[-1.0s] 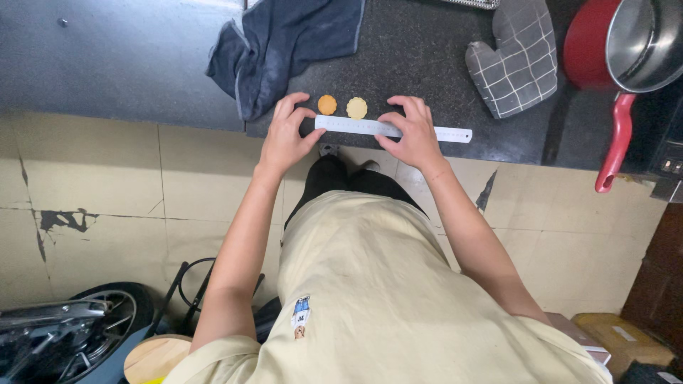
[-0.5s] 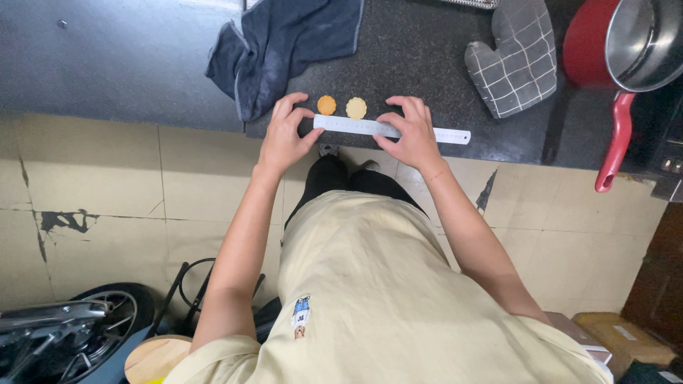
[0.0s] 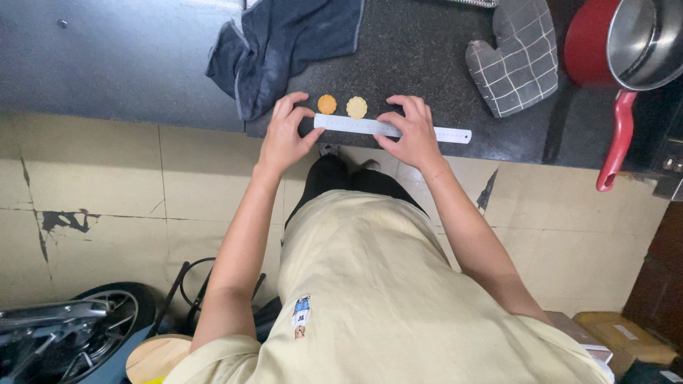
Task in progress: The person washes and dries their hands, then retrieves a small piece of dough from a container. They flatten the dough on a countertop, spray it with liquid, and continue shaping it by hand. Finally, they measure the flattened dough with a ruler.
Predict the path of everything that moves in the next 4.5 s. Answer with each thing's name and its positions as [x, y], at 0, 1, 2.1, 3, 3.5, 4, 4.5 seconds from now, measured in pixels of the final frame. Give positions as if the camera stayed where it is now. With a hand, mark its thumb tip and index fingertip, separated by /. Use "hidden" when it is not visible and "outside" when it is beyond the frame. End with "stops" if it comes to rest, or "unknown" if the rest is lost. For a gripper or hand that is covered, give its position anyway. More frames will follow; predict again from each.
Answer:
left hand: [320, 132]/[311, 118] [321, 131]/[313, 117] [321, 130]/[313, 116] [322, 130]/[312, 113] [320, 127]/[311, 117] outside outside
right hand: [379, 138]/[382, 126] [378, 137]/[382, 123] [379, 137]/[382, 124] [367, 137]/[370, 108] [367, 123]/[373, 91] [293, 112]/[278, 112] [87, 122]/[75, 115]

